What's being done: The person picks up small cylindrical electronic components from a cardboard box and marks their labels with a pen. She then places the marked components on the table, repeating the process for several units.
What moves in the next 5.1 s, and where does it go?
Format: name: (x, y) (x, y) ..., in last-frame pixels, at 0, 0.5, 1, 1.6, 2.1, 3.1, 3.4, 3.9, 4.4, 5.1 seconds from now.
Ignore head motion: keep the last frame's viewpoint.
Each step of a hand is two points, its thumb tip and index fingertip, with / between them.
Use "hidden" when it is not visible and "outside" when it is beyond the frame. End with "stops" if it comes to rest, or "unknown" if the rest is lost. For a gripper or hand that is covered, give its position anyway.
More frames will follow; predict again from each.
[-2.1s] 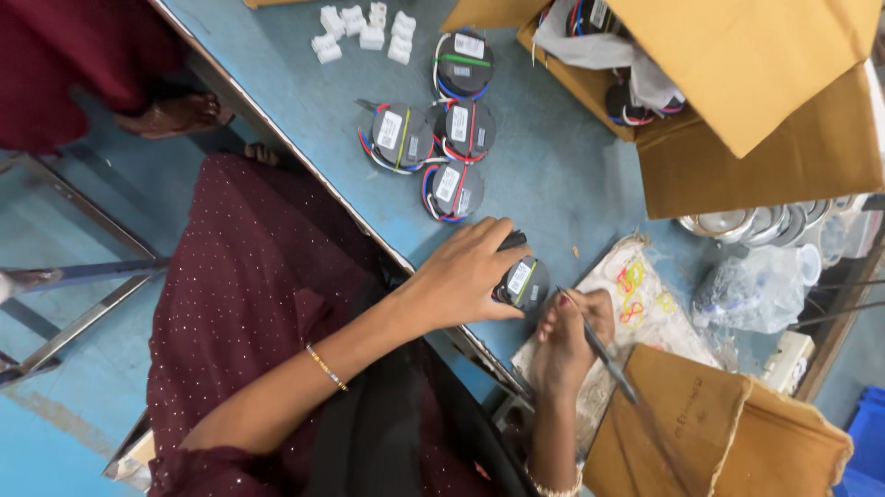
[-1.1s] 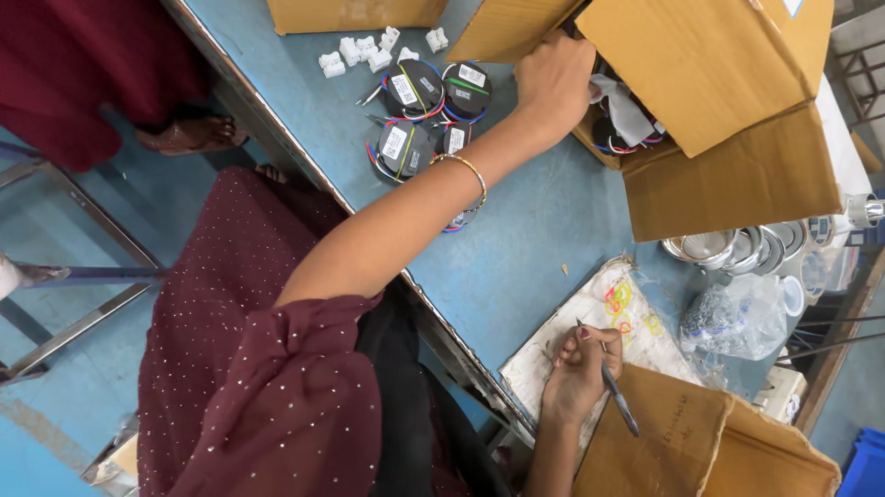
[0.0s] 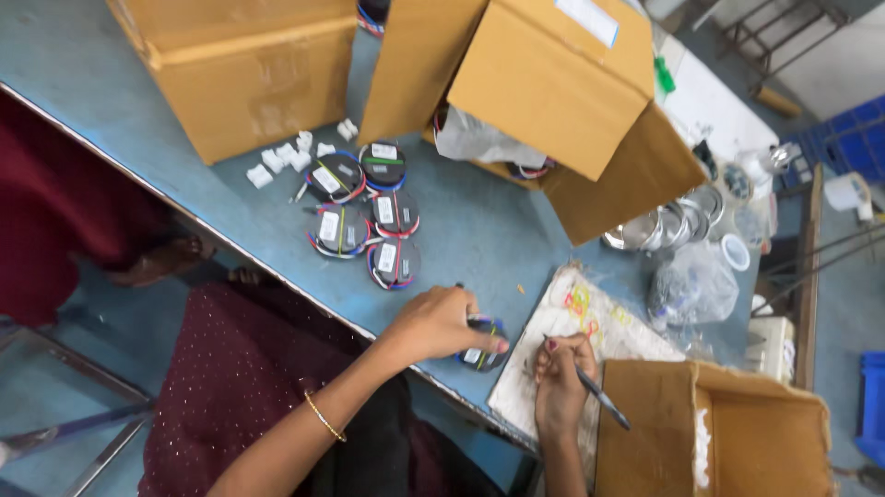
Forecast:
black marker pen: (592, 388) (544, 379) (523, 383) (518, 388) (518, 384) (516, 384) (514, 387) (580, 377) (588, 375) (590, 378)
black pen cap: (460, 290) (449, 305) (451, 307) (452, 306) (452, 308) (451, 308) (452, 309) (431, 292) (329, 161) (441, 208)
round black component with yellow band: (481, 344) (471, 340) (464, 337) (464, 338) (464, 338) (463, 339) (464, 339) (459, 316) (366, 180) (367, 185)
left hand: (502, 351)/(465, 321) (472, 374)/(475, 309) (463, 368)/(473, 315) (458, 365)/(473, 315) (460, 367)/(472, 317) (459, 371)/(472, 316) (459, 371)/(471, 317) (467, 343)/(459, 283) (392, 200)/(346, 142) (564, 161)/(543, 126)
right hand: (555, 342)/(557, 349) (492, 351)/(499, 343) (477, 351)/(484, 348) (472, 350)/(482, 349) (475, 346)/(484, 344) (474, 339)/(485, 341) (473, 340)/(485, 343) (548, 333)/(556, 335) (556, 332)/(563, 335) (555, 336)/(562, 339)

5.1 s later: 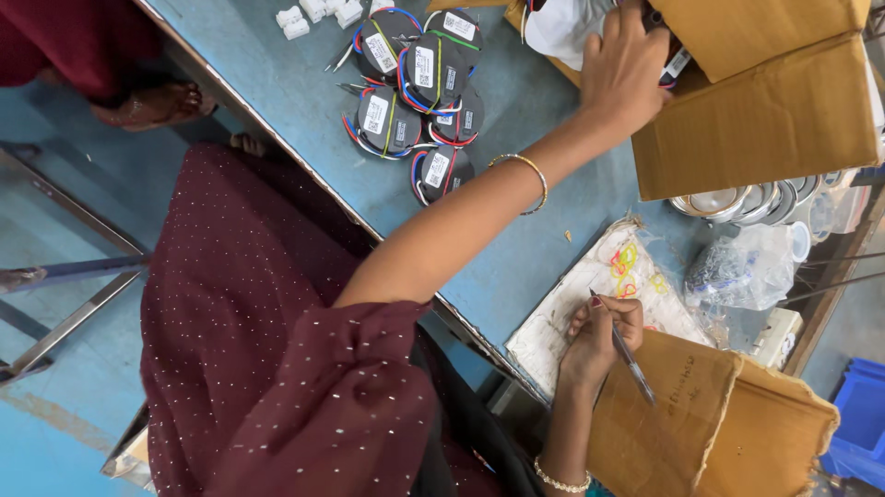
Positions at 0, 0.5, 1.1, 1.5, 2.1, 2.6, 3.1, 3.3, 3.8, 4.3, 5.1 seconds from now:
black marker pen: (625, 351) (627, 356) (626, 362) (591, 343) (547, 328) (542, 329) (545, 328) (546, 327) (544, 328) (552, 328) (585, 320)
black pen cap: (522, 128) (596, 185) (499, 231) (476, 234) (474, 245) (475, 245) (476, 244) (475, 243) (478, 244) (479, 244) (337, 7)
round black component with red band: hidden (616, 221) (506, 258) (496, 274) (495, 271) (496, 271) (499, 271) (499, 272) (502, 270) (504, 270) (408, 54)
left hand: (668, 96)/(658, 42) (618, 252)/(611, 182) (525, 306)/(519, 223) (501, 315)/(498, 247) (496, 291)/(488, 250) (499, 287)/(488, 246) (501, 291)/(491, 245) (503, 288)/(490, 245) (506, 289)/(491, 243) (508, 302)/(494, 245) (440, 94)/(386, 14)
right hand: (598, 299)/(604, 304) (601, 300)/(608, 306) (600, 309)/(606, 313) (542, 295)/(547, 292) (501, 283)/(509, 283) (501, 282)/(511, 284) (504, 278)/(514, 281) (506, 275)/(516, 279) (507, 273)/(517, 278) (516, 274)/(523, 280) (585, 278)/(589, 282)

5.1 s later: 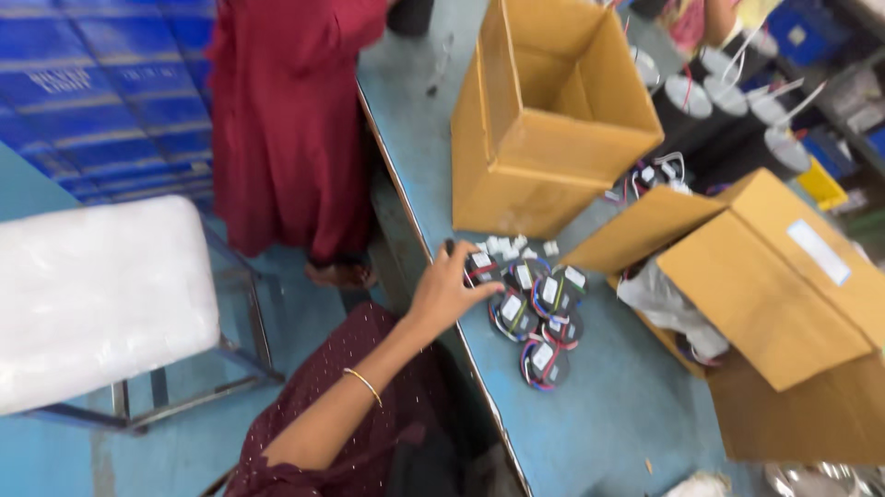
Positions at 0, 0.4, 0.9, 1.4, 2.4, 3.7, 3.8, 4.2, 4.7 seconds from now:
black pen cap: (449, 247) (396, 231) hidden hidden (588, 302) (607, 392) (611, 397) (564, 406) (562, 401)
round black component with red band: (483, 269) (438, 260) (428, 266) stops
round black component with yellow band: hidden hidden hidden hidden (596, 336) (618, 399) (621, 416) (582, 432) (572, 438)
white packing paper sheet: (668, 304) (668, 304) (668, 304) (651, 276) (609, 274) stops
left hand: (500, 288)/(473, 250) (445, 247)/(429, 229) (656, 268)/(650, 258) (694, 246)/(701, 223) (593, 359)/(599, 306) (610, 423)/(622, 399) (619, 435)/(620, 418) (573, 461)/(581, 435) (565, 477)/(587, 420)
right hand: (639, 463)/(644, 468) (635, 464)/(639, 468) (649, 458)/(652, 462) (646, 456)/(646, 460) (646, 458)/(649, 463) (648, 452)/(651, 458) (651, 455)/(653, 461) (658, 458)/(660, 465) (596, 458)/(606, 455)

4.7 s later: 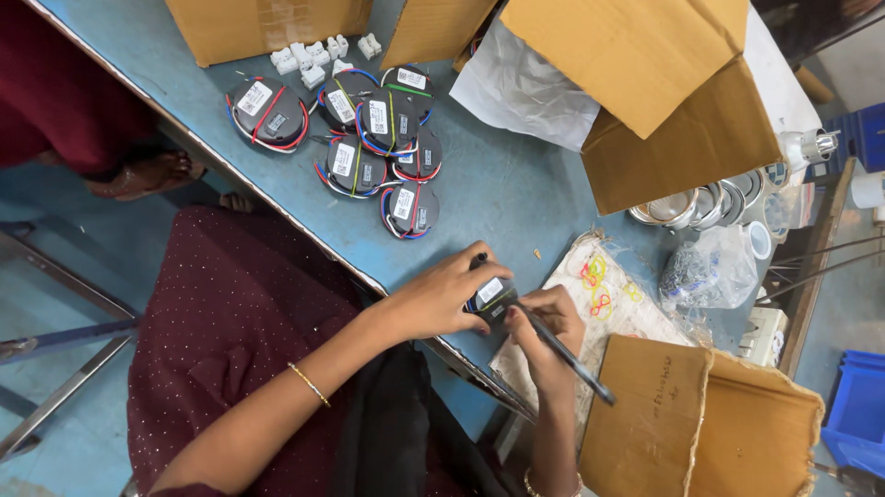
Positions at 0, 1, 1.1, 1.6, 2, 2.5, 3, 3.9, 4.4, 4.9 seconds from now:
black marker pen: (561, 351) (539, 344) (540, 345) (542, 344) (540, 343) (538, 343) (562, 344) (611, 349) (615, 353) (609, 346)
black pen cap: (478, 261) (479, 268) (479, 267) (479, 268) (480, 269) (482, 269) (482, 269) (289, 8) (556, 67) hidden
round black component with yellow band: (491, 298) (485, 296) (485, 295) (484, 295) (486, 294) (486, 296) (492, 300) (339, 44) (326, 57) (326, 57)
left hand: (485, 337)/(506, 277) (475, 325)/(504, 281) (476, 324)/(504, 279) (477, 332)/(504, 280) (480, 333)/(505, 279) (482, 336)/(506, 282) (484, 336)/(506, 282) (373, 56)/outside (547, 101)/(573, 56) (608, 35)/(588, 41)
right hand: (515, 311)/(525, 306) (495, 307)/(505, 307) (496, 305)/(506, 306) (498, 304)/(509, 305) (498, 300)/(509, 304) (502, 297)/(512, 303) (520, 302)/(527, 307) (578, 302)/(583, 303) stops

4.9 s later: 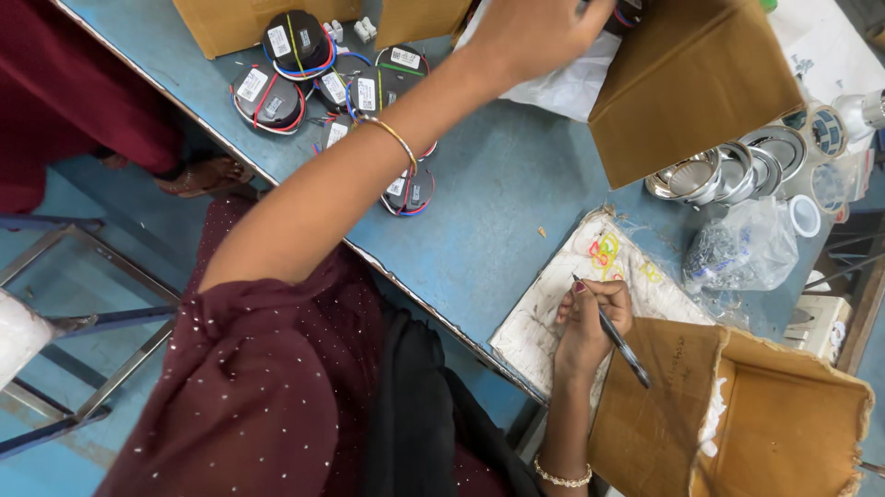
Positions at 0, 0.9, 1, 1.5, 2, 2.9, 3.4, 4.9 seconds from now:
black marker pen: (613, 333) (611, 328) (606, 331) (602, 335) (591, 344) (534, 338) (529, 342) (527, 345)
left hand: outside/(586, 8) (606, 26)/(599, 9) (624, 22)/outside (627, 88)/(619, 42) (471, 335)/(509, 270) (469, 318)/(498, 275) (469, 319)/(495, 277) (473, 323)/(492, 280)
right hand: (581, 285)/(587, 289) (576, 281)/(580, 284) (573, 285)/(577, 287) (572, 285)/(574, 290) (549, 297)/(556, 298) (485, 303)/(494, 302) stops

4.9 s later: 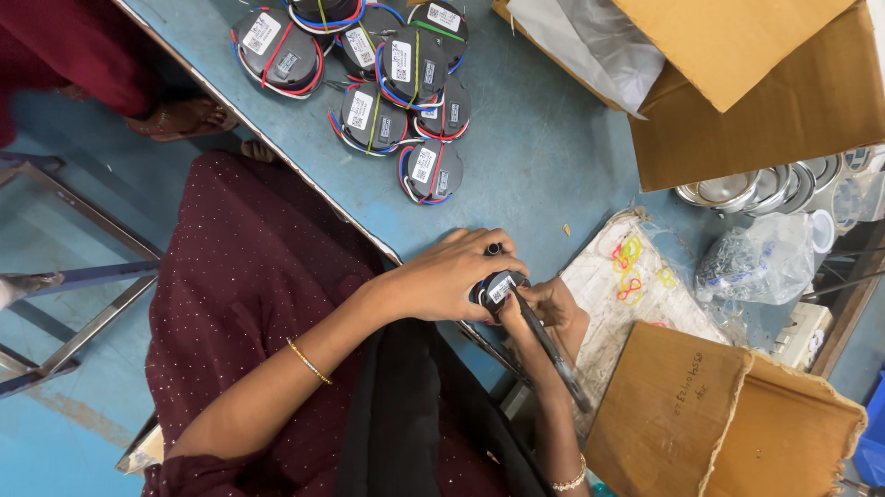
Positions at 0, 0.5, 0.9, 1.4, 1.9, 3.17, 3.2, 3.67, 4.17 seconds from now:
black marker pen: (549, 347) (603, 345) (619, 343) (620, 337) (624, 336) (573, 366) (576, 360) (568, 303) (557, 287)
black pen cap: (494, 250) (493, 251) outside outside hidden hidden hidden hidden (796, 385)
round black component with red band: (501, 290) (501, 298) (434, 59) (417, 21) outside stops
white packing paper sheet: (586, 44) (586, 44) (586, 44) (586, 44) (641, 43) (564, 252) (557, 234) (820, 473) (728, 409)
left hand: (494, 321)/(518, 276) (493, 332)/(525, 281) (456, 115)/(427, 10) outside (632, 55)/(634, 38) (536, 246)/(544, 224) (533, 234)/(538, 214) (804, 411)/(823, 404) (791, 428)/(775, 405)
right hand: (507, 297)/(519, 298) (569, 300)/(579, 304) (585, 293)/(589, 298) (585, 290)/(587, 295) (593, 286)/(593, 292) (564, 303)/(577, 293) (566, 307)/(582, 296) (568, 277)/(571, 266) (551, 267)/(553, 258)

